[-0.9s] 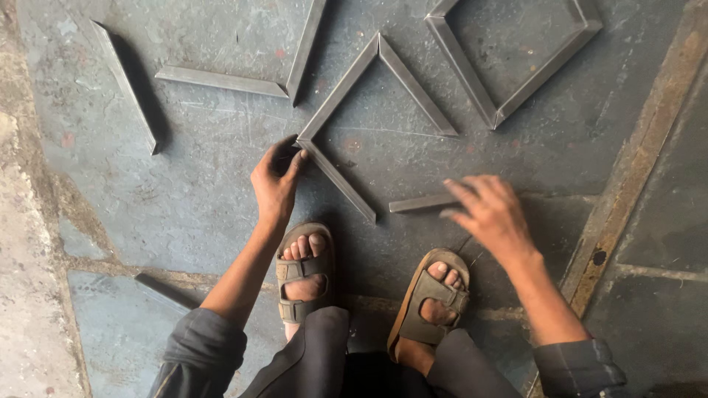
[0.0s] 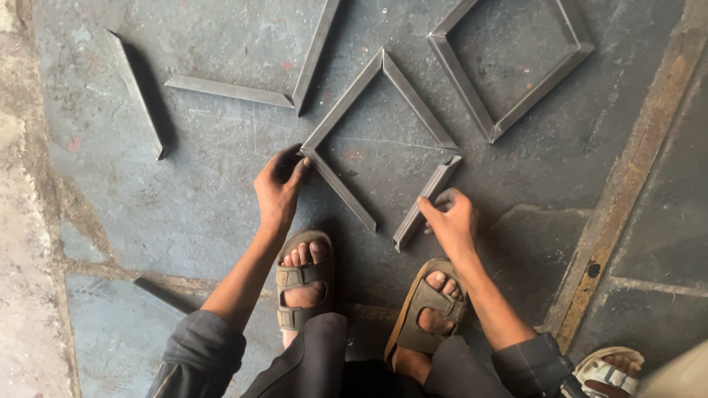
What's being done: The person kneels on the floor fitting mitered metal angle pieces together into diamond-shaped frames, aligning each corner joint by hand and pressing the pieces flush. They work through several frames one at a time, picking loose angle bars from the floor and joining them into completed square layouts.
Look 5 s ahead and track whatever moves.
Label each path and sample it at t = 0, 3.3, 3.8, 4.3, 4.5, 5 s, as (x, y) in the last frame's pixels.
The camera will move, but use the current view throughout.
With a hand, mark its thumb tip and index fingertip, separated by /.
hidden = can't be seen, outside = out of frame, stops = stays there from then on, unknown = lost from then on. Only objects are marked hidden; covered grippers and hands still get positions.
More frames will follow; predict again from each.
mitered steel bar: (341, 190) (319, 193) stops
mitered steel bar: (427, 201) hidden hidden (419, 184) stops
left hand: (307, 162)/(298, 147) (328, 113)/(326, 102) (325, 116)/(322, 102) (326, 125)/(319, 123) (321, 137)/(314, 139) (313, 147)/(308, 129)

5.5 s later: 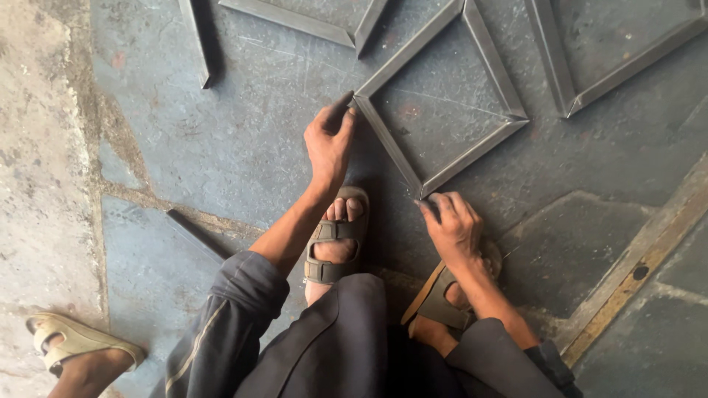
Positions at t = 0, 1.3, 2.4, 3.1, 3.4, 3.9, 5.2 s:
mitered steel bar: (409, 49) (396, 60) (383, 70) (377, 74) (376, 75) (370, 73) (370, 73)
mitered steel bar: (388, 145) (393, 145) (393, 145) (393, 146) (393, 146) (406, 145) (406, 145)
left hand: (355, 103)/(352, 83) (351, 86)/(348, 79) (350, 83)/(347, 80) (352, 85)/(346, 79) (353, 83)/(347, 76) (342, 84)/(338, 74) (469, 120)/(492, 109)
right hand: (421, 205)/(432, 199) (415, 207)/(427, 201) (413, 208)/(426, 203) (412, 210)/(424, 205) (413, 209)/(425, 205) (423, 205)/(435, 204) (479, 179)/(499, 162)

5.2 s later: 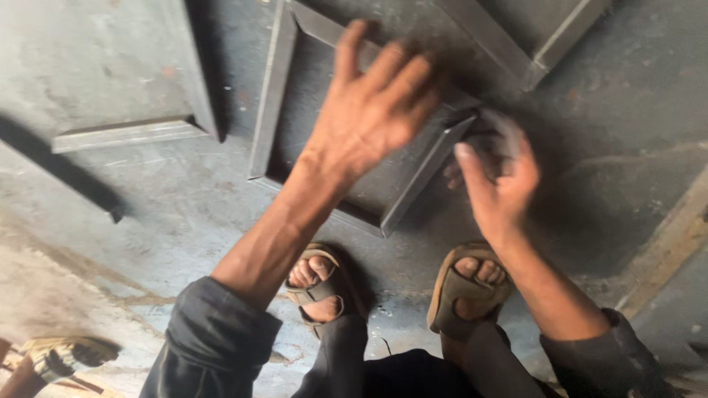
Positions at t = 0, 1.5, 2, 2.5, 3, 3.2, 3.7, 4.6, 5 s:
mitered steel bar: (272, 88) (213, 18) (282, 83) (297, 65) (361, 31) (366, 5) outside stops
mitered steel bar: (371, 53) (418, 11) (444, 29) (439, 41) (496, 34) (419, 69) (294, 90) (310, 101) (306, 100)
left hand: (416, 102)/(440, 76) (245, 54)/(183, 14) (249, 146)/(215, 125) (274, 137)/(242, 113) (360, 128)/(336, 100) (352, 137)/(334, 108) (256, 171)/(243, 154) (284, 184)/(276, 170) (282, 184)/(275, 171)
right hand: (464, 150)/(485, 115) (435, 71)/(458, 33) (453, 81)/(483, 51) (457, 98)/(464, 76) (502, 107)/(475, 92) (452, 109)/(446, 62) (333, 75)/(296, 69) (354, 88)/(314, 94) (346, 84)/(309, 96)

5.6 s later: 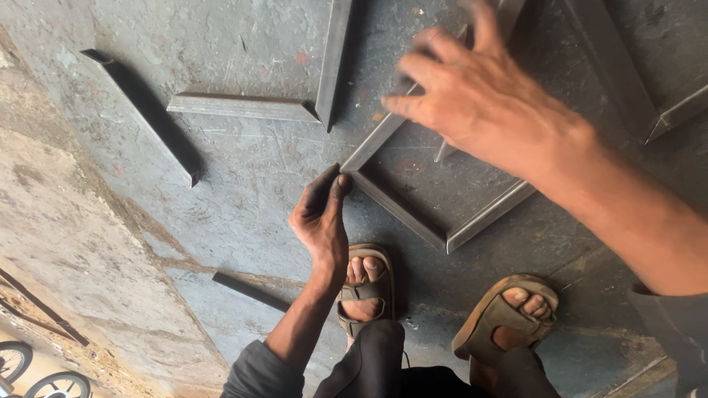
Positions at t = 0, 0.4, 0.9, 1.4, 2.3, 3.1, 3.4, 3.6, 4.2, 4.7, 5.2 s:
mitered steel bar: (507, 22) (507, 22) (491, 52) (510, 56) (513, 74) (624, 245) (621, 258) stops
mitered steel bar: (398, 113) (401, 104) (401, 104) (401, 104) (401, 104) (401, 104) (401, 104) (402, 102) (405, 95) (405, 97) (392, 122)
mitered steel bar: (396, 210) (396, 210) (396, 210) (396, 210) (396, 210) (396, 210) (396, 210) (399, 209) (403, 215) (407, 215) (403, 227)
mitered steel bar: (491, 212) (491, 212) (491, 212) (491, 212) (491, 212) (491, 212) (491, 212) (512, 196) (509, 184) (513, 181) (504, 185)
left hand: (341, 181)/(334, 167) (333, 181)/(330, 168) (328, 177)/(326, 162) (321, 175)/(321, 160) (318, 170)/(319, 156) (323, 171)/(322, 157) (333, 163)/(323, 144) (344, 154)/(331, 133) (375, 121)/(357, 99) (371, 119)/(359, 101) (362, 143)/(346, 124)
right hand: (431, 106)/(390, 100) (499, 90)/(535, 98) (472, 117)/(494, 118) (510, 112)/(520, 104) (544, 132)/(551, 106) (591, 262)/(634, 266) (443, 247)/(472, 212) (431, 238)/(448, 195) (436, 209)/(450, 182) (439, 203)/(448, 184) (438, 216)/(446, 193)

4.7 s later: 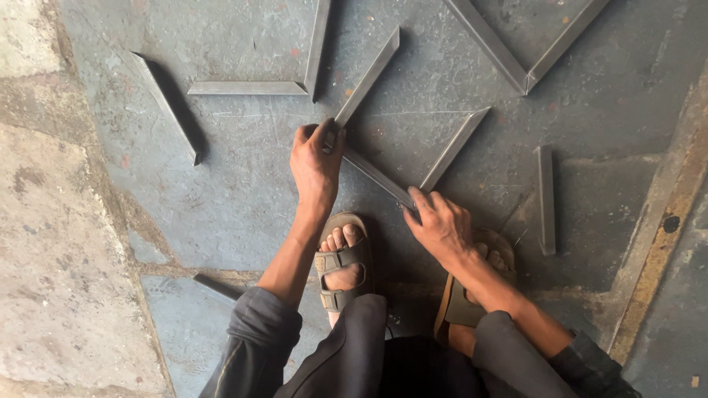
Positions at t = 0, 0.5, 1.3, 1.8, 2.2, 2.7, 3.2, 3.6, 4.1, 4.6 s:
mitered steel bar: (547, 200) (547, 200) (547, 200) (547, 200) (547, 200) (547, 200) (547, 200) (554, 181) (462, 55) (442, 72)
mitered steel bar: (366, 81) (359, 100) stops
mitered steel bar: (376, 176) (375, 190) (368, 188) stops
mitered steel bar: (455, 150) (450, 158) (447, 165) stops
left hand: (343, 128)/(333, 115) (337, 151)/(324, 137) (319, 176)/(310, 161) (316, 177)/(310, 163) (316, 175)/(309, 162) (316, 177)/(308, 164) (313, 179)/(306, 167) (319, 179)/(312, 167) (329, 176)/(323, 164) (334, 176)/(329, 165)
right hand: (406, 208)/(411, 188) (407, 222)/(411, 197) (418, 234)/(428, 220) (416, 235)/(426, 224) (413, 235)/(423, 226) (413, 237)/(420, 226) (494, 212)/(517, 203) (543, 195)/(552, 182) (478, 84)/(486, 55) (454, 93)/(458, 65)

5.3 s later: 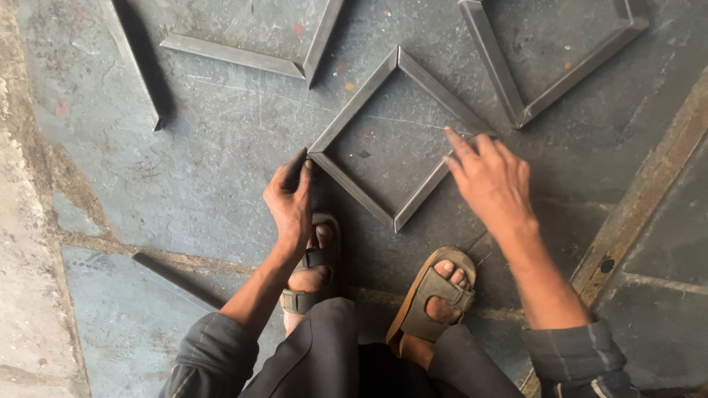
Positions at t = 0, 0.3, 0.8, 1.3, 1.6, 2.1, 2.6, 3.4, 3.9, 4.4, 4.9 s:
mitered steel bar: (442, 94) (442, 94) (434, 91) (430, 92) (424, 88) (427, 78) (439, 67) (441, 75) (438, 81) stops
mitered steel bar: (354, 103) (352, 101) (353, 86) (360, 69) (364, 65) (372, 60) (372, 67) (371, 69) (373, 72) (367, 74) (367, 74)
mitered steel bar: (353, 189) (352, 188) (353, 184) (356, 181) (361, 186) (361, 186) (361, 186) (361, 186) (361, 186) (361, 186) (342, 164)
left hand: (308, 166)/(303, 152) (305, 161)/(300, 149) (306, 149)/(301, 137) (315, 132)/(311, 121) (335, 114)/(316, 88) (356, 98)/(360, 60) (353, 108)/(360, 66) (349, 104)/(358, 71) (346, 107)/(357, 75) (341, 121)/(341, 75) (355, 215)/(377, 202)
right hand: (450, 160)/(451, 130) (455, 156)/(467, 132) (480, 139)/(484, 119) (467, 141)/(474, 128) (433, 125)/(454, 99) (423, 97)/(442, 72) (437, 82)/(452, 60) (441, 96)/(454, 72) (436, 98)/(451, 75) (446, 103)/(465, 88) (407, 172)/(425, 192)

